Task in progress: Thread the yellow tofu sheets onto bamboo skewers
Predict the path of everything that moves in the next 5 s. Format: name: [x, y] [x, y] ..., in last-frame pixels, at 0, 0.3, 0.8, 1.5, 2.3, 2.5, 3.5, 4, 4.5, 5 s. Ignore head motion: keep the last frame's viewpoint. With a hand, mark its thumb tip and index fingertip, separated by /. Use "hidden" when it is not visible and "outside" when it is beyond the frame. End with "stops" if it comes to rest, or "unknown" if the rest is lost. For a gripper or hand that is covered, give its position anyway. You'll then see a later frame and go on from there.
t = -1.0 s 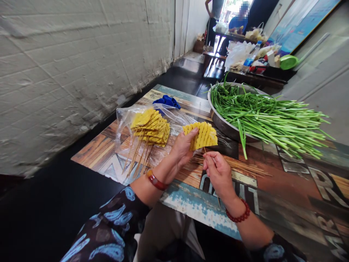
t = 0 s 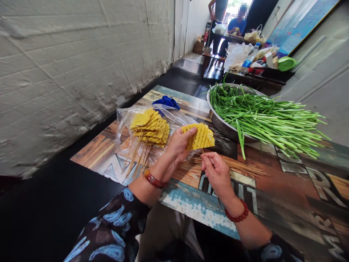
left hand: [199, 128]/[198, 127] [197, 128]/[196, 127] [198, 128]/[198, 127] [200, 129]/[198, 128] [200, 129]/[197, 128] [200, 129]/[197, 128] [203, 131]/[197, 130] [190, 122]/[204, 126] [200, 129]/[198, 127] [201, 130]/[198, 128]

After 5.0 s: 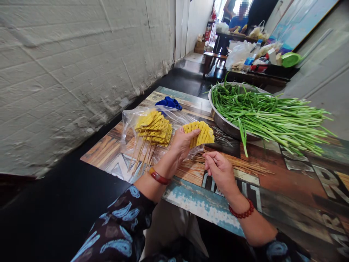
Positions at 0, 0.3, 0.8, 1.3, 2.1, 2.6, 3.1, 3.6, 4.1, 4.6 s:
scored yellow tofu sheet: [200, 133] [202, 129] [205, 127] [203, 127] [202, 131] [194, 125] [192, 125] [195, 137] [181, 141] [146, 139]
single bamboo skewer: [206, 151] [211, 147] [212, 146] [212, 146] [210, 148] [203, 146] [202, 148] [204, 164] [197, 170] [168, 166]
clear plastic bag: [155, 138] [155, 138] [155, 138] [155, 138] [155, 138] [155, 138] [155, 138] [155, 138] [155, 138] [164, 144]
left hand: [203, 129]/[200, 127] [191, 120]/[200, 123] [188, 119]/[197, 124] [190, 119]/[196, 126] [204, 131]/[201, 125] [197, 125]/[192, 119] [196, 123]/[190, 119] [202, 139]/[193, 129] [126, 132]/[123, 118] [134, 130]/[125, 109]
right hand: [205, 155]/[202, 157] [212, 152]/[208, 153] [213, 152]/[209, 153] [214, 152]/[209, 152] [210, 155]/[208, 154] [206, 154]/[201, 152] [204, 157]/[200, 155] [205, 180]/[202, 174] [199, 193]/[197, 179] [163, 183]/[171, 170]

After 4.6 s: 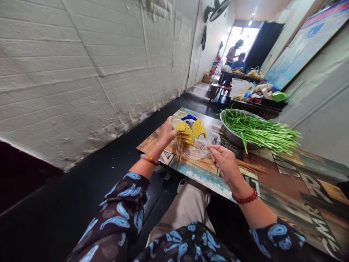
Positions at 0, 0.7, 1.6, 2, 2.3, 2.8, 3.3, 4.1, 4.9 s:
scored yellow tofu sheet: [198, 130] [182, 126] [184, 127] [185, 125] [185, 124] [185, 127] hidden hidden hidden
single bamboo skewer: [208, 143] [186, 135] [179, 132] [179, 131] [177, 129] [185, 139] hidden hidden hidden
left hand: [178, 130]/[174, 118] [178, 111]/[171, 102] [179, 124]/[173, 110] [177, 128]/[175, 112] [174, 124]/[173, 112] [179, 130]/[179, 117] [172, 128]/[171, 128] [183, 142]/[182, 134] [177, 135]/[178, 138]
right hand: [209, 148]/[207, 148] [186, 135]/[186, 138] [177, 134]/[177, 137] [176, 132]/[177, 136] [179, 129]/[178, 134] [189, 128]/[189, 131] [186, 142]/[183, 147] [185, 137]/[179, 143] [178, 142]/[182, 144]

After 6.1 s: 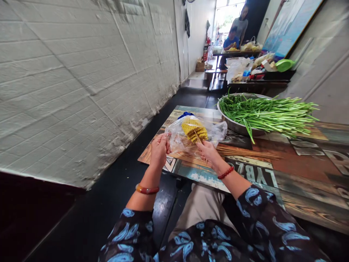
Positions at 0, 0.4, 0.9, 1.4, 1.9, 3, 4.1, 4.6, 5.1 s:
bunch of yellow tofu skewers: [194, 132] [198, 134] [198, 134] [196, 136] [199, 135] [217, 149] [219, 154] [212, 160] [186, 109]
clear plastic bag: [195, 135] [198, 134] [199, 134] [196, 136] [197, 134] [206, 143] [206, 147] [205, 150] [193, 123]
bundle of bare bamboo skewers: [246, 153] [246, 153] [246, 153] [246, 153] [246, 153] [246, 153] [260, 157] outside hidden
left hand: [168, 134]/[172, 135] [175, 132]/[178, 132] [180, 133]/[180, 131] [174, 122]/[175, 125] [176, 113]/[174, 116] unknown
right hand: [195, 143]/[199, 147] [195, 146]/[199, 147] [194, 147]/[198, 147] [222, 131]/[223, 122] [218, 122]/[217, 124] [203, 120]/[200, 125] [256, 157]/[254, 155] [305, 153]/[305, 151] [269, 161]/[254, 154]

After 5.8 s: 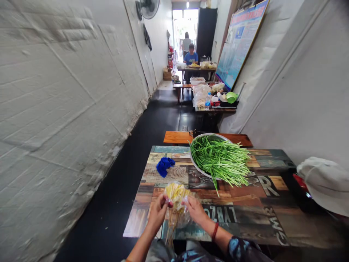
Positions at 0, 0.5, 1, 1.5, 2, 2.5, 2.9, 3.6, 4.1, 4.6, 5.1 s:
bunch of yellow tofu skewers: [175, 198] [125, 200] [40, 186] [48, 159] [115, 118] [125, 101] [137, 94] [164, 86] [179, 83] [182, 81] [188, 79]
clear plastic bag: [176, 203] [123, 203] [39, 186] [48, 159] [117, 118] [126, 101] [137, 95] [164, 86] [179, 83] [182, 81] [188, 79]
left hand: [171, 200]/[169, 202] [126, 175]/[133, 169] [46, 172]/[66, 171] [54, 144]/[61, 149] [114, 110]/[114, 114] [131, 94]/[134, 94] [144, 89]/[146, 89] [166, 82]/[166, 84] [177, 84]/[181, 84] [182, 80]/[182, 82] [186, 77]/[186, 78]
right hand: [184, 199]/[183, 208] [130, 181]/[125, 186] [59, 168]/[55, 170] [59, 141]/[60, 138] [115, 115]/[114, 119] [132, 99]/[131, 101] [143, 93]/[141, 95] [168, 84]/[166, 86] [178, 83]/[177, 83] [183, 81]/[183, 81] [196, 91]/[203, 89]

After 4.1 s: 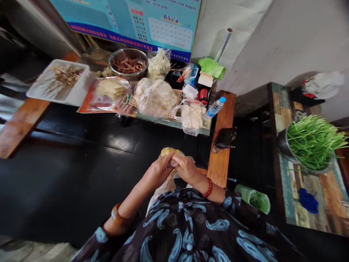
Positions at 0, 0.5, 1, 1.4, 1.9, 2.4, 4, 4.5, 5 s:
bunch of yellow tofu skewers: [171, 158] [159, 146] [154, 122] [159, 111] [178, 97] [192, 105] [187, 101] hidden hidden
clear plastic bag: [171, 159] [160, 146] [155, 121] [160, 110] [178, 96] [195, 105] [190, 102] hidden hidden
plastic bag of pale food slices: [193, 116] [193, 116] [191, 120] [192, 119] [202, 120] [213, 130] hidden [200, 100] [186, 106]
left hand: [173, 166]/[176, 153] [156, 143]/[159, 146] [144, 126]/[148, 128] [147, 111]/[152, 113] [169, 90]/[173, 95] [185, 100]/[187, 103] [187, 87]/[191, 87] [199, 84]/[195, 78] [185, 72]/[187, 80]
right hand: [172, 163]/[169, 167] [157, 141]/[156, 140] [180, 117]/[184, 100] [192, 107]/[191, 110] [216, 97]/[212, 105] [227, 108]/[223, 116] unknown

